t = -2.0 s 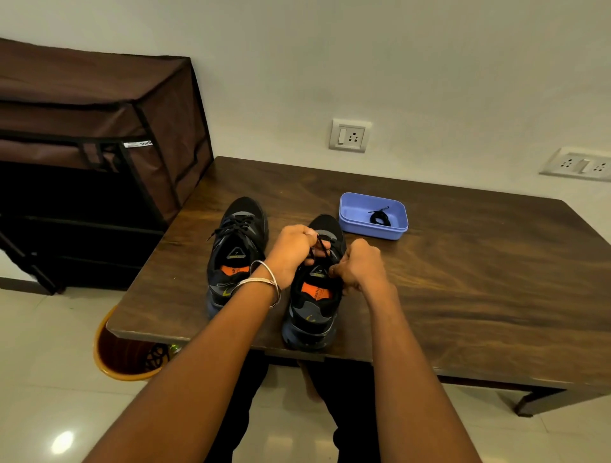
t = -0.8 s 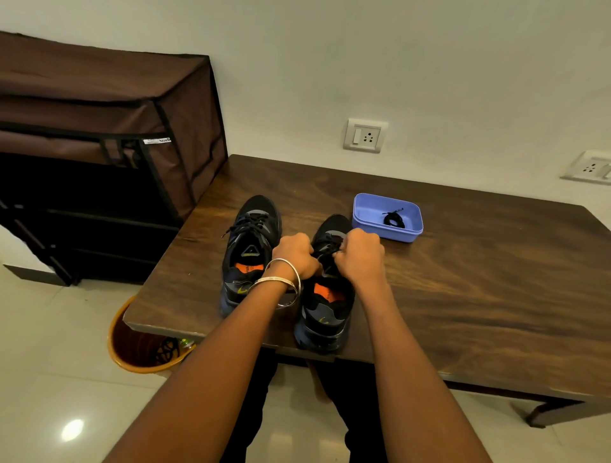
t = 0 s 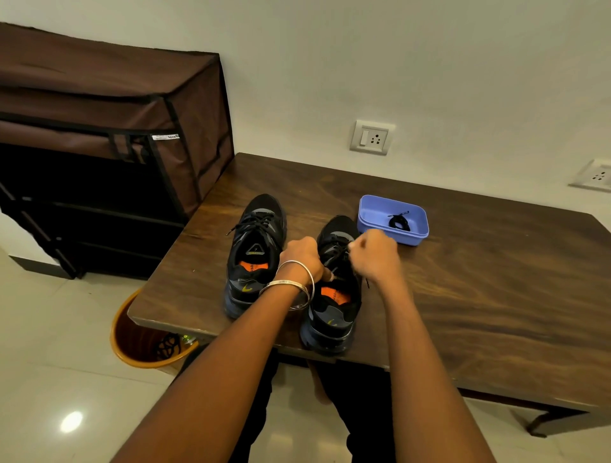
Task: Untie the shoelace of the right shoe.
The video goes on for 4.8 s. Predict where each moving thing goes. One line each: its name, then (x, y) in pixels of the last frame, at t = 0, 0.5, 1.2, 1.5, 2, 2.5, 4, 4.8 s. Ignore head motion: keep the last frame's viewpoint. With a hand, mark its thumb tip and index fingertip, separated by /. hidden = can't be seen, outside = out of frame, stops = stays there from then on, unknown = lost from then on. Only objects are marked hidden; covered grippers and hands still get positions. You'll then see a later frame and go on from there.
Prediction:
black shoelace: (339, 251) (335, 251) (361, 255) (340, 253) (360, 248) (372, 272) (345, 249) (344, 249)
left hand: (333, 278)/(313, 258) (334, 281)/(316, 261) (336, 281)/(318, 260) (335, 281)/(317, 261) (335, 280)/(318, 261) (331, 277)/(320, 257) (324, 236)/(316, 240) (327, 229)/(340, 233)
right hand: (356, 246)/(358, 257) (344, 261)/(343, 255) (406, 242)/(410, 237) (343, 267)/(345, 253) (399, 232)/(391, 231) (433, 239)/(433, 236) (351, 266)/(366, 264) (355, 265)/(364, 258)

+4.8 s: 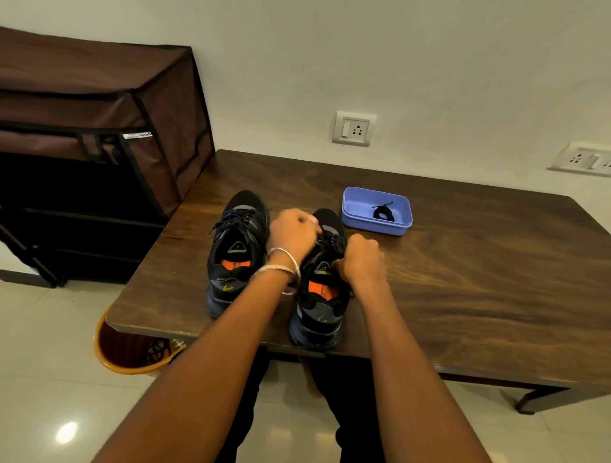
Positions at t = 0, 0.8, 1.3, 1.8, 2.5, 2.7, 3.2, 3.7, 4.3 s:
black shoelace: (326, 242) (335, 247) (310, 248) (336, 244) (333, 241) (340, 248) (329, 244) (325, 243) (318, 242)
left hand: (308, 223)/(321, 226) (331, 242)/(330, 241) (293, 195)/(297, 201) (332, 242)/(331, 244) (330, 230)/(333, 230) (332, 249)/(333, 238) (312, 230)/(309, 244) (328, 274)/(313, 251) (317, 260)/(303, 254)
right hand: (338, 258)/(347, 250) (334, 262)/(349, 258) (336, 261)/(349, 254) (336, 263)/(349, 256) (338, 262)/(350, 256) (342, 259)/(352, 254) (340, 262)/(352, 255) (337, 251)/(332, 242) (334, 243)/(336, 240)

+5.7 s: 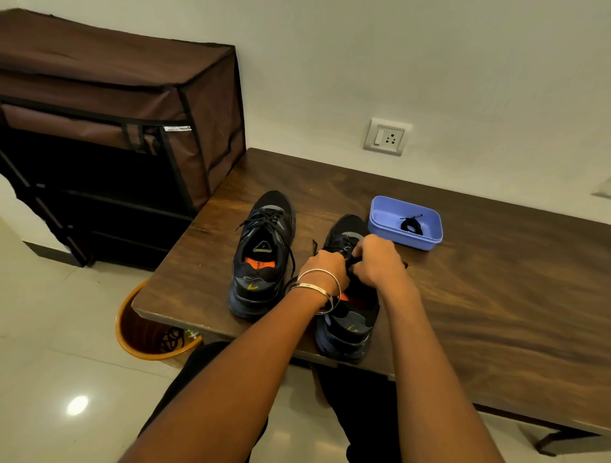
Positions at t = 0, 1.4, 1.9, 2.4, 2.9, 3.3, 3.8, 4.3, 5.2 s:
black shoelace: (348, 248) (364, 251) (351, 250) (371, 262) (365, 256) (367, 256) (373, 259) (358, 250) (367, 258)
left hand: (341, 273)/(333, 268) (339, 272)/(333, 268) (344, 274)/(330, 256) (348, 277)/(334, 263) (362, 251)/(364, 245) (364, 265)/(361, 249) (365, 252)/(369, 240) (342, 235)/(338, 237) (361, 244)/(355, 240)
right hand: (358, 261)/(358, 254) (403, 239)/(400, 244) (357, 258)/(358, 253) (415, 257)/(419, 261) (357, 270)/(374, 259) (381, 267)/(387, 269) (378, 276)/(384, 278) (373, 270)/(388, 270) (372, 265)/(387, 267)

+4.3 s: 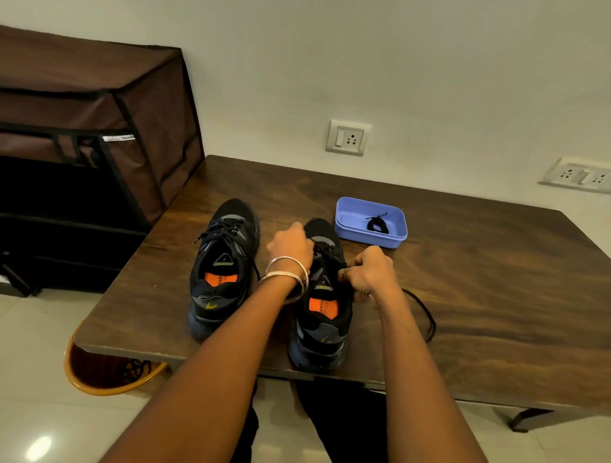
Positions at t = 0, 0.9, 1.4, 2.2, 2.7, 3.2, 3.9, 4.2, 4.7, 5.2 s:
black sneaker with orange insole: (323, 296) (322, 299) (319, 294) (321, 295) (319, 294) (321, 296) (312, 293) stops
black shoelace: (325, 255) (333, 263) (311, 252) (320, 253) (305, 254) (333, 256) (309, 242) (306, 252) (307, 251) (320, 256)
left hand: (307, 240)/(303, 244) (326, 249)/(320, 245) (277, 225)/(274, 221) (314, 232)/(313, 242) (296, 220)/(299, 224) (329, 252)/(324, 248) (296, 210)/(305, 215) (292, 219)/(299, 225) (294, 220)/(304, 225) (315, 252)/(318, 247)
right hand: (340, 275)/(355, 274) (339, 270)/(353, 271) (331, 272)/(346, 274) (337, 270)/(351, 271) (335, 271)/(348, 270) (338, 270)/(348, 268) (328, 266)/(337, 262) (328, 263)/(334, 260) (330, 262)/(332, 260) (335, 261)/(334, 261)

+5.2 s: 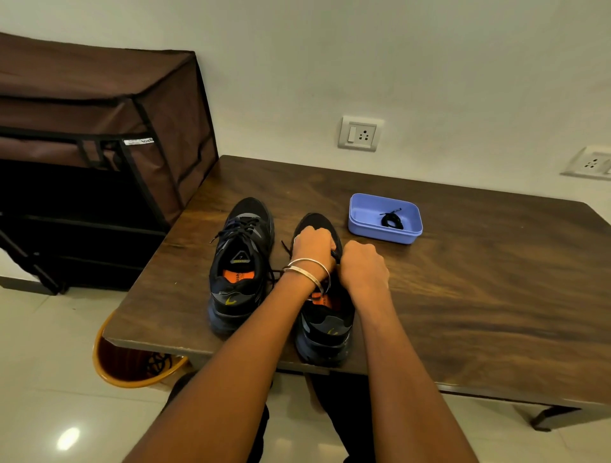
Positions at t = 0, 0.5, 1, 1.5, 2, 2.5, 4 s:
black shoelace: (335, 253) (331, 251) (321, 249) (313, 248) (323, 247) stops
left hand: (330, 249)/(332, 244) (312, 242)/(309, 250) (326, 280)/(310, 262) (316, 272)/(301, 265) (315, 269)/(302, 267) stops
right hand: (351, 257)/(349, 257) (347, 261)/(350, 258) (333, 261)/(324, 249) (326, 250)/(325, 248) (338, 252)/(330, 241) (353, 236)/(353, 235) (356, 226)/(351, 239)

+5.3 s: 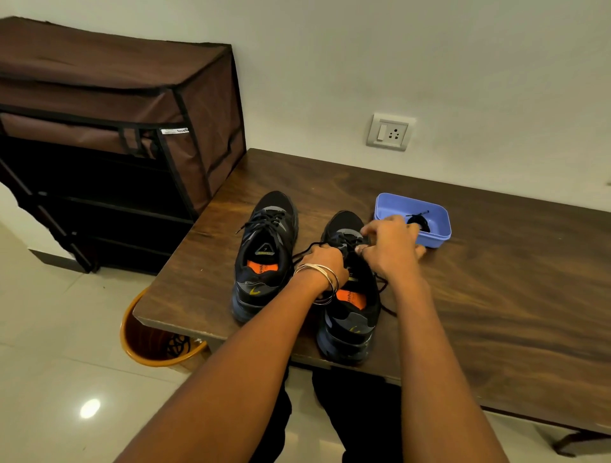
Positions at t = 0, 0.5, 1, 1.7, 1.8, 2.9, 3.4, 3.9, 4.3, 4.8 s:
black shoelace: (350, 247) (351, 246) (358, 251) (365, 255) (365, 255) (333, 230) (359, 250) (324, 225) (360, 247) (355, 232)
left hand: (340, 269)/(328, 257) (340, 268)/(329, 257) (338, 224)/(330, 232) (357, 237)/(357, 231) (354, 233)/(351, 229) (307, 209)/(322, 211) (357, 238)/(350, 239) (292, 185)/(298, 183) (357, 242)/(352, 240) (337, 200)/(345, 210)
right hand: (358, 250)/(362, 236) (372, 243)/(370, 247) (367, 249)/(369, 249) (369, 257)/(376, 258) (365, 257)/(377, 259) (369, 256)/(371, 252) stops

